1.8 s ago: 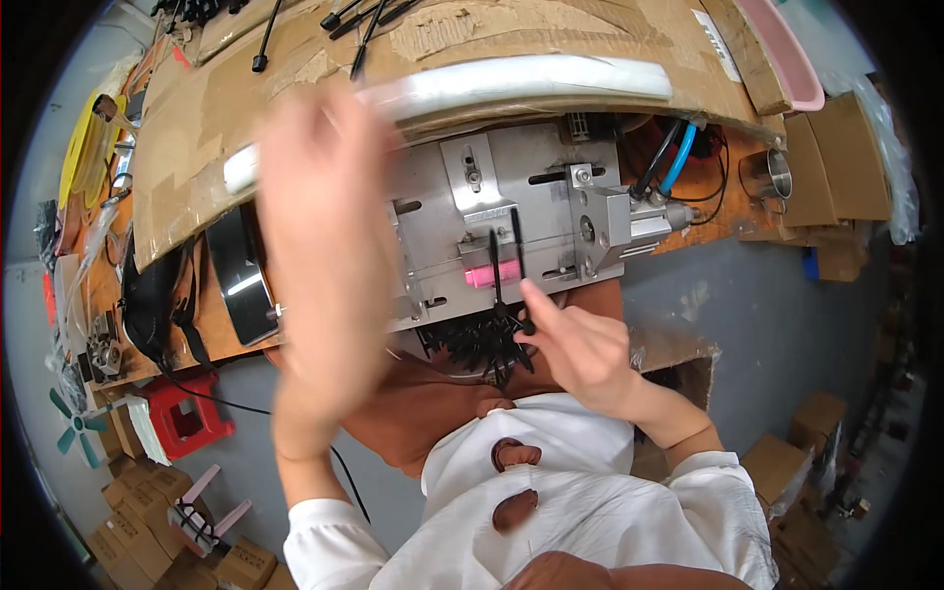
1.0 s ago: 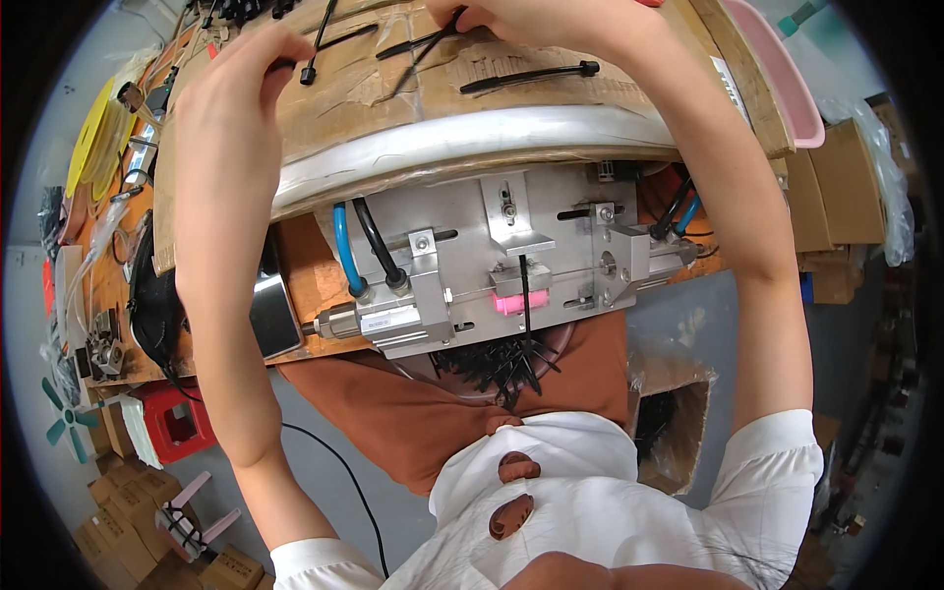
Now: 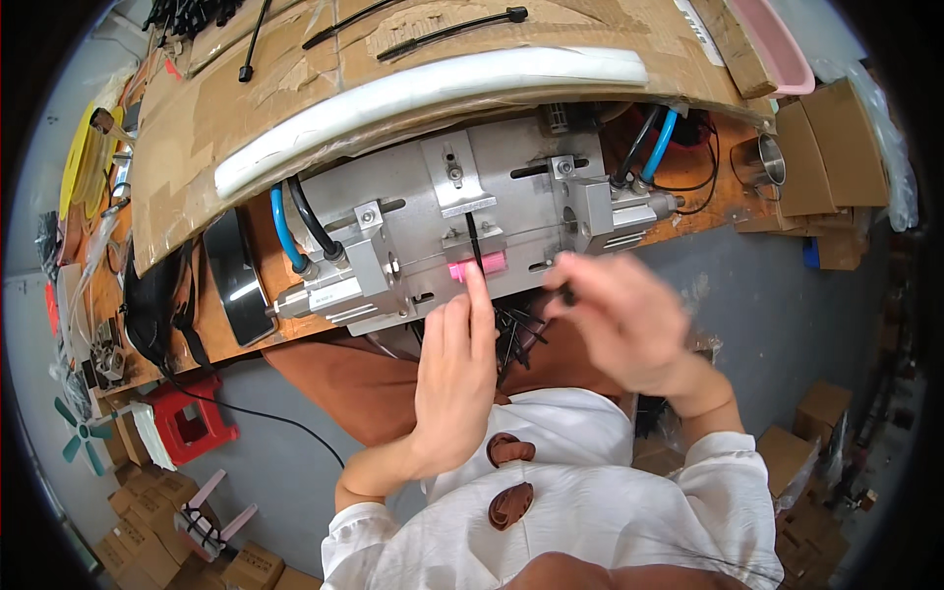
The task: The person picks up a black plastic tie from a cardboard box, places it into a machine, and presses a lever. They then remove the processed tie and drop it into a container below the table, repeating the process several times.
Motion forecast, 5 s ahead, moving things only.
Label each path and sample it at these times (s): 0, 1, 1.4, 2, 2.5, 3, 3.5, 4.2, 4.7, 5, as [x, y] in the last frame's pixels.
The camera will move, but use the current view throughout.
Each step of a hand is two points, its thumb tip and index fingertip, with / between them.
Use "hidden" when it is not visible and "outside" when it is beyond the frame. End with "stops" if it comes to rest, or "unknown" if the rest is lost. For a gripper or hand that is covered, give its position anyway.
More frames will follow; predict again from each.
black plastic tie: [565, 277] [469, 265] [469, 265] hidden hidden hidden hidden hidden hidden hidden
black plastic tie: [257, 35] [245, 46] [287, 54] [372, 230] [469, 253] hidden hidden hidden hidden hidden
black plastic tie: [451, 32] [451, 32] outside [659, 40] [673, 125] [478, 260] hidden hidden hidden hidden
black plastic tie: [354, 19] [354, 19] [354, 19] [354, 19] [354, 19] [354, 19] [360, 23] [327, 55] [471, 247] [468, 252]
black plastic tie: hidden outside outside outside outside outside outside outside [703, 53] [670, 140]
left hand: [466, 342]/[469, 268] [225, 93]/[229, 61] [280, 81]/[280, 61] [412, 292]/[379, 214] [478, 321]/[476, 258] [455, 352]/[440, 282] [338, 28]/[339, 14] [369, 112]/[354, 94] [488, 318]/[482, 256] [481, 320]/[479, 256]
right hand: [558, 298]/[556, 248] [537, 190]/[504, 150] [502, 10]/outside [683, 107]/[664, 74] [633, 231]/[657, 191] [493, 324]/[480, 270] outside outside [740, 122]/[707, 77] [631, 247]/[648, 194]

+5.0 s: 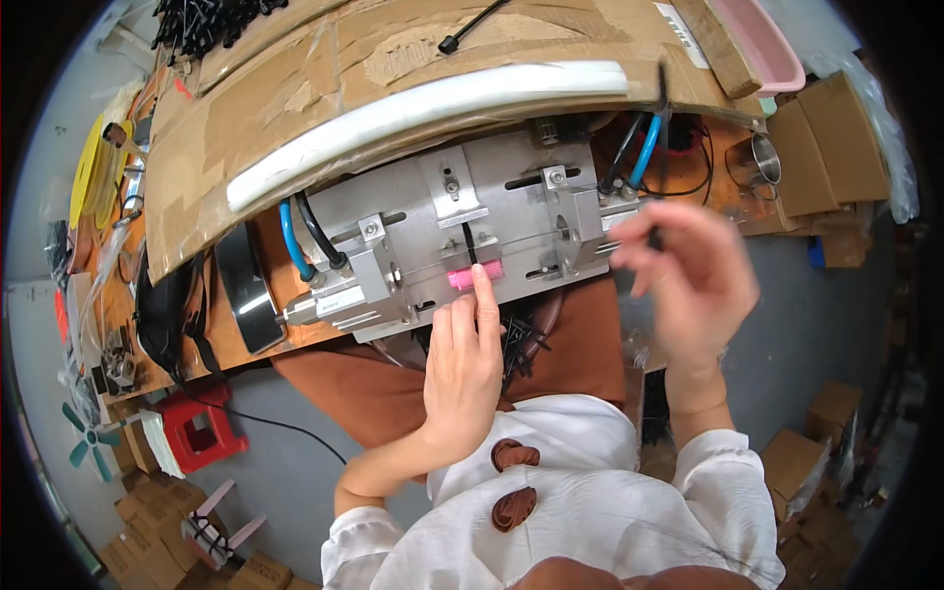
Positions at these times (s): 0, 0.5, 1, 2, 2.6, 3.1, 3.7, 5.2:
black plastic tie: [661, 145] [481, 266] hidden hidden hidden hidden hidden hidden
black plastic tie: [475, 22] [448, 37] [480, 257] hidden hidden hidden hidden hidden
bunch of black plastic ties: hidden hidden hidden outside outside outside outside [312, 19]
left hand: [487, 326]/[483, 262] [426, 62]/[462, 31] [486, 336]/[485, 267] outside [528, 350]/[545, 315] [468, 278]/[457, 251] [430, 270]/[419, 253] [261, 132]/[257, 98]
right hand: [628, 251]/[642, 199] [495, 333]/[481, 276] [549, 321]/[565, 252] outside outside [441, 224]/[378, 201] [283, 2]/[254, 13] outside

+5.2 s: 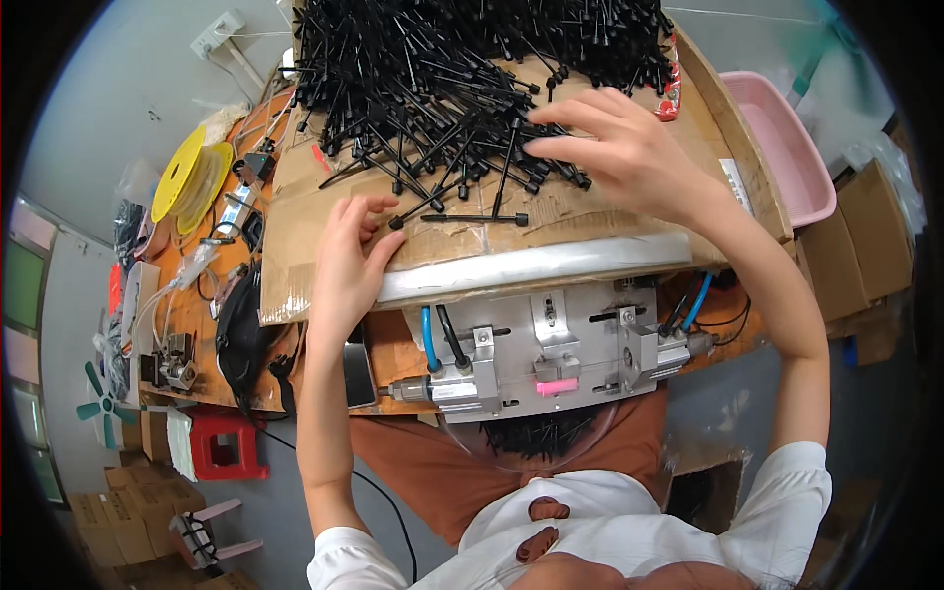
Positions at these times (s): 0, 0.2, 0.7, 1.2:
black plastic tie: [426, 202] [429, 194] [407, 198] [550, 369]
black plastic tie: [506, 168] [507, 164] [571, 165] hidden
left hand: [391, 232]/[391, 201] [405, 211]/[408, 192] [399, 235]/[399, 226] [568, 428]/[561, 385]
right hand: [585, 157]/[550, 154] [548, 147]/[528, 144] [576, 145]/[551, 137] [726, 177]/[706, 152]

